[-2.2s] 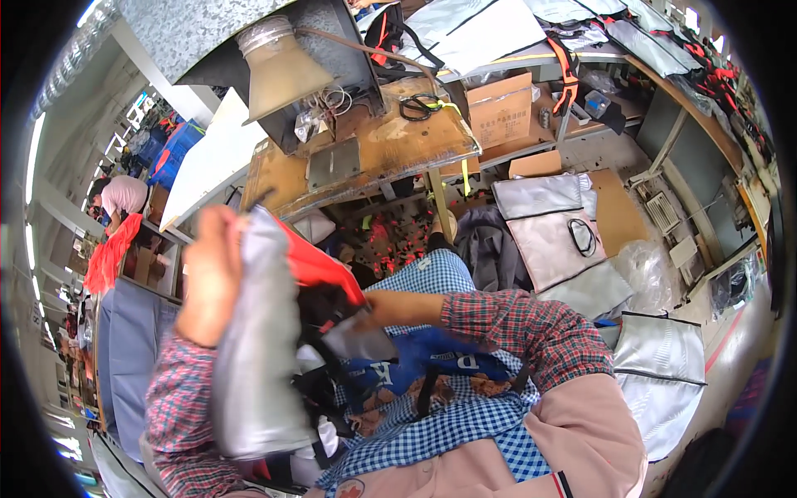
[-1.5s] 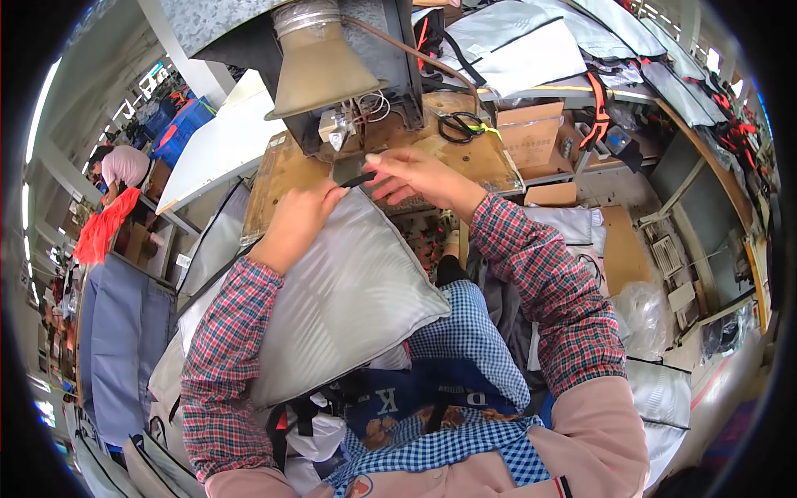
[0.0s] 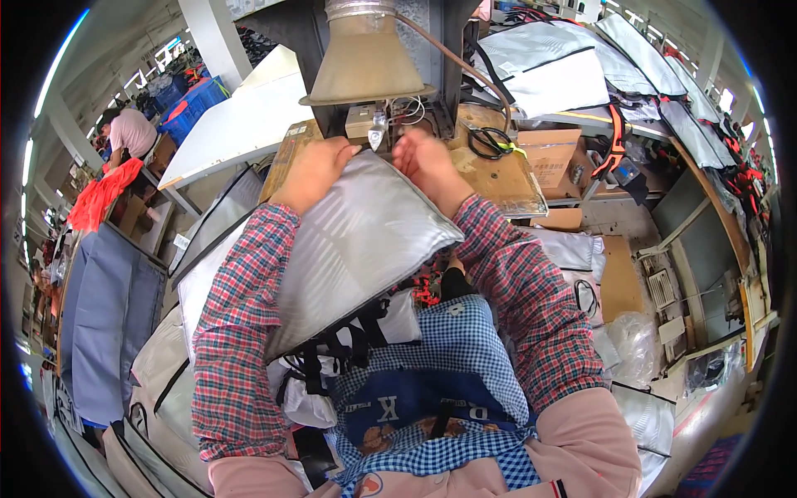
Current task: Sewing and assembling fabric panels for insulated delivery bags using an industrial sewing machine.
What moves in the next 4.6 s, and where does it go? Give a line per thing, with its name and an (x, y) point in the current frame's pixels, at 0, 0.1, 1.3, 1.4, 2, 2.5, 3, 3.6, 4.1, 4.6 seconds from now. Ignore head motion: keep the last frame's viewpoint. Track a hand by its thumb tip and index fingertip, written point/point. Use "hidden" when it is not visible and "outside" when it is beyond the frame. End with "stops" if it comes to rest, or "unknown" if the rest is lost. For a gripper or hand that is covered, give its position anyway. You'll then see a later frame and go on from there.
silver-pink fabric bag with black trim: (349, 255) (346, 256) (526, 386) (525, 390) (486, 369) (468, 334) (461, 301) (451, 291) (475, 334) (466, 380)
left hand: (355, 150)/(345, 153) (349, 150)/(340, 154) (514, 439)/(515, 426) (523, 445)/(523, 433) (449, 378)/(456, 365) (370, 195)/(378, 219) (370, 153)/(376, 168) (365, 138)/(372, 152) (388, 261)/(377, 232) (424, 355)/(449, 348)
right hand: (400, 130)/(397, 141) (416, 121)/(411, 133) (617, 320)/(610, 309) (619, 317)/(613, 306) (443, 283)/(464, 278) (445, 203)/(482, 206) (437, 165)/(467, 172) (431, 149)/(466, 158) (453, 234)/(478, 225) (435, 300)/(435, 279)

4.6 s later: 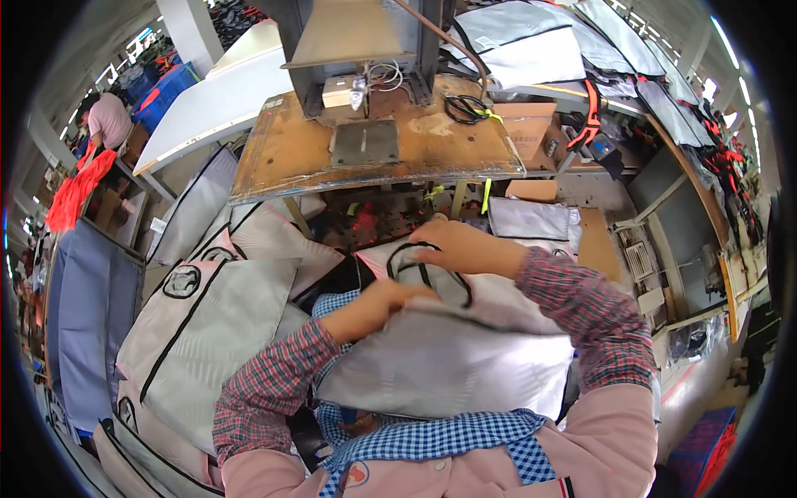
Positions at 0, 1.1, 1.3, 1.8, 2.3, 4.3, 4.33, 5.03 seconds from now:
silver-pink fabric bag with black trim: (455, 336) (431, 232) (424, 222) (419, 210) (418, 207) (569, 268) (565, 272) (542, 263)
left hand: (410, 312)/(435, 303) (359, 130)/(362, 140) (354, 124)/(355, 131) (349, 115)/(352, 119) (346, 109)/(348, 115) (316, 294)/(303, 303) (316, 300)/(302, 309) (331, 369)/(319, 373)
right hand: (418, 256)/(416, 237) (433, 148)/(450, 154) (425, 135)/(444, 140) (414, 121)/(432, 126) (414, 119)/(431, 123) (618, 274)/(622, 284) (610, 279)/(615, 287) (483, 311)/(487, 309)

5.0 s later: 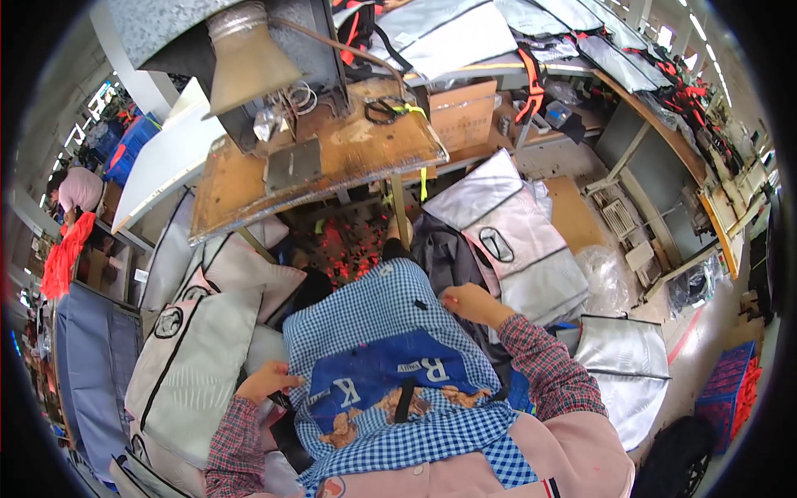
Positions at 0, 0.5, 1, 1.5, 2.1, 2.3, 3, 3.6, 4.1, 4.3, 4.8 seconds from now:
silver-pink fabric bag with black trim: (193, 364) (193, 364) (193, 364) (203, 374) (223, 397) (280, 400) (315, 376) (310, 367) (311, 370) (311, 371) (286, 325)
left hand: (304, 381)/(295, 387) (296, 362)/(281, 354) (129, 379)/(122, 385) (135, 395)/(132, 396) (163, 462)/(153, 488) outside outside (198, 423)/(176, 411) (274, 264)/(260, 263) (275, 257)/(263, 263) (253, 200)/(241, 223)
right hand: (443, 302)/(448, 300) (402, 288)/(403, 276) (401, 290)/(397, 284) (401, 288)/(398, 283) (357, 225)/(350, 228) (331, 234)/(325, 247) (360, 303)/(367, 306) (333, 253)/(325, 261) (284, 225)/(267, 248) (296, 206)/(282, 232) (288, 160)/(290, 166)

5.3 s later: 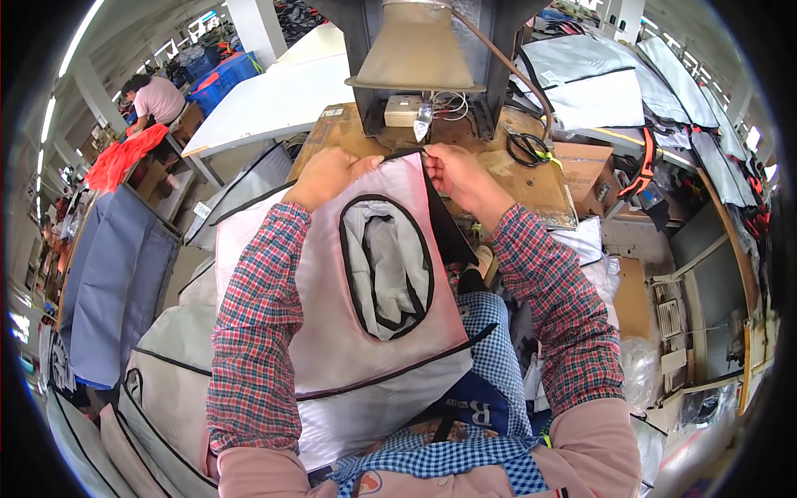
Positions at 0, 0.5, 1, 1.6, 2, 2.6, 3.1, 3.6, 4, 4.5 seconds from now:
silver-pink fabric bag with black trim: (349, 305) (353, 297) (354, 296) (355, 294) (372, 300) (349, 367) (354, 323) (362, 339) (374, 302) (371, 252)
left hand: (381, 162)/(352, 179) (379, 152)/(352, 166) (378, 151)/(350, 165) (376, 150)/(349, 164) (359, 150)/(333, 175) (346, 227)/(341, 226) (257, 298)/(209, 247) (366, 237)/(331, 218) (401, 222)/(365, 201) (393, 177)/(367, 172)
right hand: (426, 148)/(428, 159) (426, 139)/(426, 147) (426, 140)/(426, 147) (427, 139)/(426, 149) (494, 185)/(495, 182) (392, 312)/(355, 300) (337, 295)/(337, 260) (430, 329)/(408, 287) (445, 182)/(438, 184) (423, 156)/(430, 166)

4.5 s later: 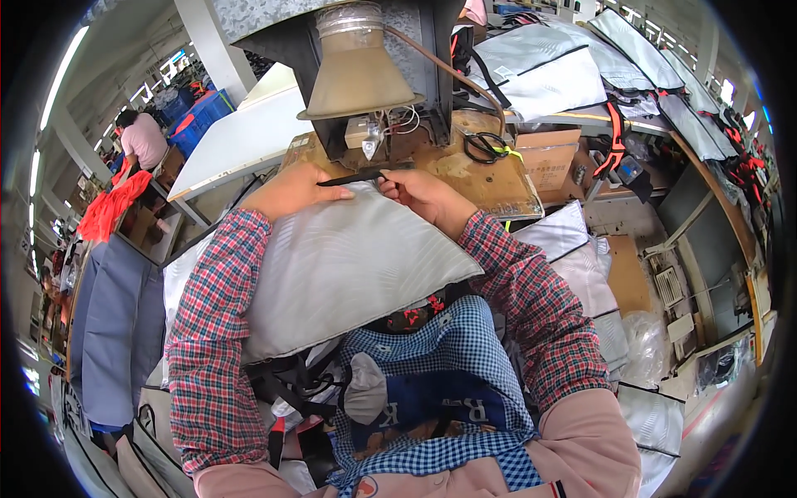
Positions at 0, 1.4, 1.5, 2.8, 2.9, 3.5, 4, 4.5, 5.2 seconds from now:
silver-pink fabric bag with black trim: (342, 268) (345, 247) (345, 247) (496, 364) (494, 362) (466, 370) (461, 353) (454, 319) (448, 290)
left hand: (349, 196)/(329, 196) (346, 178)/(329, 182) (346, 178)/(329, 181) (466, 443)/(467, 431) (477, 448)/(478, 437) (479, 456)/(491, 446) (366, 218)/(374, 225) (361, 169)/(371, 187) (355, 148)/(365, 161)
right hand: (379, 172)/(386, 180) (382, 155)/(383, 159) (385, 149)/(388, 153) (624, 393)/(612, 374) (630, 395)/(615, 376) (425, 268)/(442, 270) (416, 230)/(437, 235) (405, 186)/(429, 195) (397, 159)/(426, 169)

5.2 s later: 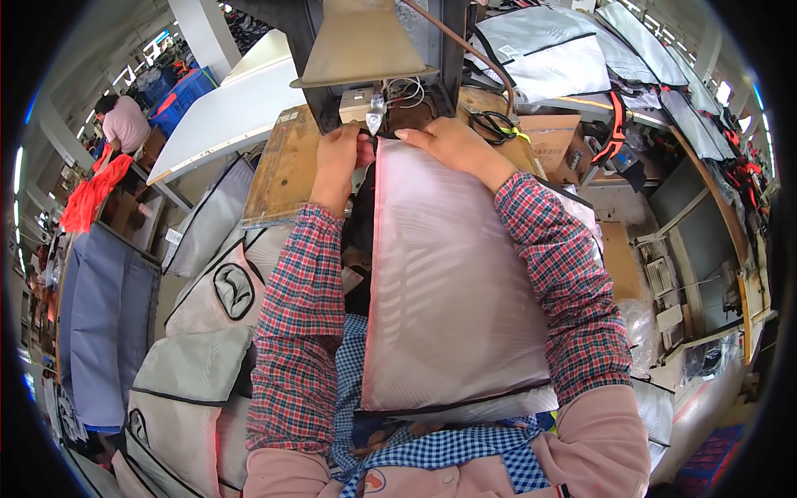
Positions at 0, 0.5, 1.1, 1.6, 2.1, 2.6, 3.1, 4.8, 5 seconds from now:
silver-pink fabric bag with black trim: (455, 280) (469, 306) (485, 345) (471, 338) (469, 293) (456, 254) (448, 241) (634, 261) (689, 269)
left hand: (354, 122)/(364, 136) (352, 144)/(346, 156) (421, 336)/(442, 326) (429, 276)/(444, 263) (373, 177)/(381, 183) (369, 144)/(377, 158) (367, 135)/(374, 143) (338, 406)/(345, 401) outside
right hand: (402, 136)/(431, 147) (411, 163)/(435, 170) (420, 250)/(419, 235) (472, 287)/(482, 259) (448, 208)/(452, 204) (433, 165)/(448, 172) (425, 149)/(435, 157) (704, 157)/(693, 157) unknown

